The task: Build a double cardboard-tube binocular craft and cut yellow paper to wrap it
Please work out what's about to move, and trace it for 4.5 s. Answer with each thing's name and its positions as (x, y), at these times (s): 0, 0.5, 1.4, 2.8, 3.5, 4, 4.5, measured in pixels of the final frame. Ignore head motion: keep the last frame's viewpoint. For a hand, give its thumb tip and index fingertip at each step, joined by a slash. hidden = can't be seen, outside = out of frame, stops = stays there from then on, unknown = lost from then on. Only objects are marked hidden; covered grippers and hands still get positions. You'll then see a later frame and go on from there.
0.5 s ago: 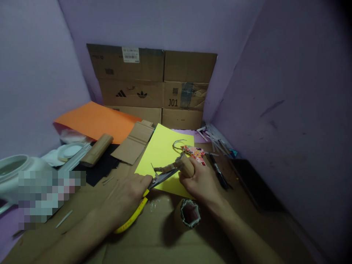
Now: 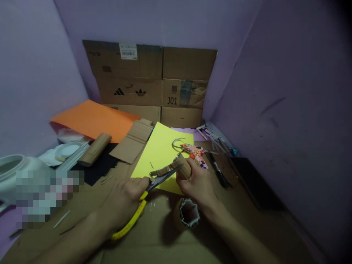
short cardboard tube: (184, 167) (186, 166) (184, 167) (184, 172) (184, 171) (186, 172) (183, 174)
left hand: (137, 194)/(145, 194) (142, 187)/(147, 189) (140, 188)/(146, 188) (135, 189)/(145, 190) (136, 192)/(145, 195) (142, 188)/(148, 190) (140, 187)/(146, 186)
right hand: (182, 176)/(179, 169) (175, 180)/(177, 172) (176, 176)/(179, 170) (176, 183)/(173, 177) (181, 179)/(179, 176) (176, 181)/(174, 172) (179, 184)/(178, 179)

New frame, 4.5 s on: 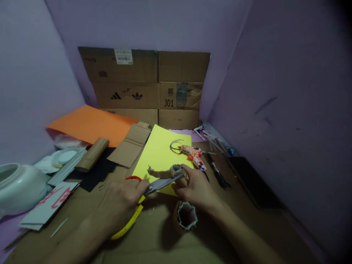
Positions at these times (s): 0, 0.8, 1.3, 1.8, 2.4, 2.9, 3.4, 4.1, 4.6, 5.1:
scissors with red and yellow handles: (147, 191) (152, 191) (149, 190) (139, 178) (105, 172) (121, 171) (123, 170) stops
short cardboard tube: (181, 177) (182, 175) (183, 172) (183, 166) (184, 166) (182, 168) (183, 167) (172, 179) (161, 206) (158, 197)
short cardboard tube: (185, 217) (185, 217) (185, 217) (185, 217) (185, 217) (185, 217) (185, 217) (185, 217) (185, 217) (177, 197)
thin cardboard strip offcut: (161, 174) (167, 168) (171, 163) (162, 153) (128, 148) (149, 152) (149, 155) (150, 159) stops
left hand: (138, 191)/(145, 190) (140, 189)/(148, 192) (140, 196)/(146, 197) (135, 183)/(137, 179) (119, 159)/(124, 162) (123, 164)/(138, 167) unknown
right hand: (177, 186)/(176, 181) (182, 181)/(181, 178) (178, 178)/(179, 173) (176, 173)/(181, 161) (174, 174)/(178, 162) (173, 177)/(176, 166) (174, 174)/(177, 167) (171, 182)/(168, 163) (201, 242)/(186, 186) (174, 215)/(169, 196)

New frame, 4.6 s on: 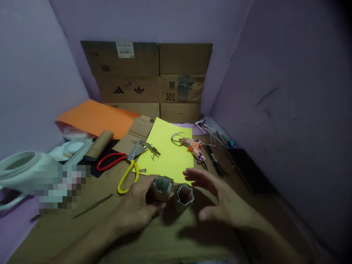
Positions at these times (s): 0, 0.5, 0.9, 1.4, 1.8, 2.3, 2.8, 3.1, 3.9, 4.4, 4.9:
short cardboard tube: (162, 189) (159, 182) (158, 181) (160, 181) (161, 181) (161, 180) (160, 179) (123, 147) (140, 155) (162, 191) (161, 194)
short cardboard tube: (184, 197) (177, 182) (176, 181) (176, 182) (177, 181) (178, 181) (176, 179) (149, 146) (155, 147) (180, 190) (181, 190)
left hand: (161, 201)/(165, 188) (159, 192)/(163, 181) (159, 192)/(161, 182) (160, 193)/(162, 182) (161, 194)/(164, 181) (162, 194)/(163, 178) (162, 195)/(163, 177) (129, 155)/(128, 151) (138, 166)/(140, 152) (158, 210)/(161, 188) (103, 150)/(98, 144)
right hand: (196, 215)/(185, 172) (173, 197)/(169, 181) (173, 196)/(171, 182) (173, 196)/(171, 182) (172, 195)/(170, 179) (171, 198)/(170, 180) (167, 199)/(165, 179) (138, 158)/(143, 148) (146, 162)/(146, 150) (173, 206)/(171, 188) (173, 207)/(174, 176)

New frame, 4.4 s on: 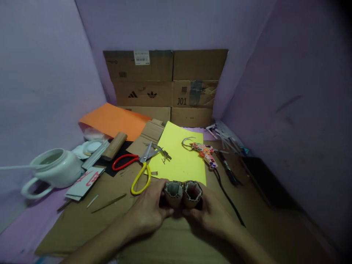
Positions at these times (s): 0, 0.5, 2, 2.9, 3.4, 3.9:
short cardboard tube: (192, 195) (193, 195) (193, 191) (196, 192) (200, 182) (198, 166)
long cardboard tube: (114, 146) (112, 147) (123, 167) stops
left hand: (170, 213)/(173, 192) (118, 150)/(114, 144) (180, 205)/(184, 187) (180, 206)/(184, 191) (179, 208)/(181, 186) (178, 216)/(168, 162)
right hand: (184, 211)/(183, 192) (185, 211)/(186, 180) (189, 207)/(187, 178) (188, 206)/(188, 184) (194, 185)/(204, 161) (169, 223)/(167, 172)

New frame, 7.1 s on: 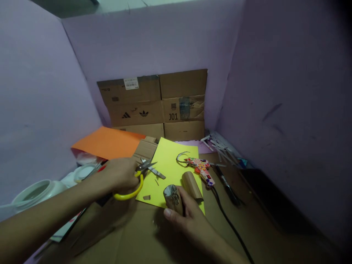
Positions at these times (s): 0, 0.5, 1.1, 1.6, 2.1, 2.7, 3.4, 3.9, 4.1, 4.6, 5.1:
scissors with red and yellow handles: (137, 173) (140, 189) (144, 213) (149, 215) (149, 218) (142, 221) (141, 225) (141, 225) (143, 225) (147, 221) (146, 222)
short cardboard tube: (173, 199) (175, 198) (180, 194) (179, 197) (179, 199) (171, 204) (172, 204) (173, 206) stops
thin cardboard strip offcut: (156, 172) (136, 184) (99, 205) stops
right hand: (166, 215)/(166, 197) (168, 209)/(167, 194) (175, 208)/(174, 188) (179, 217)/(171, 197) (174, 217)/(170, 198) (171, 220)/(164, 195) (171, 219)/(165, 193) (171, 216)/(166, 193) (169, 222)/(162, 199) (170, 216)/(165, 197) (169, 216)/(164, 198)

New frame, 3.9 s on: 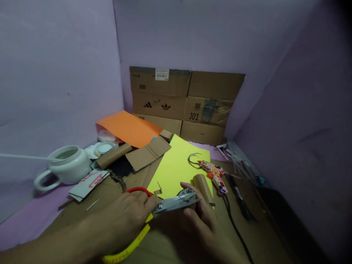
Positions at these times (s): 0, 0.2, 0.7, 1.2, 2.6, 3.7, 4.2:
scissors with red and yellow handles: (156, 208) (157, 208) (160, 206) (159, 207) (129, 153) (138, 154) (138, 154)
left hand: (134, 210)/(155, 205) (139, 208)/(157, 203) (140, 208)/(157, 204) (143, 209)/(158, 205) (133, 156)/(138, 151) (209, 201)/(213, 203) (243, 206)/(241, 196)

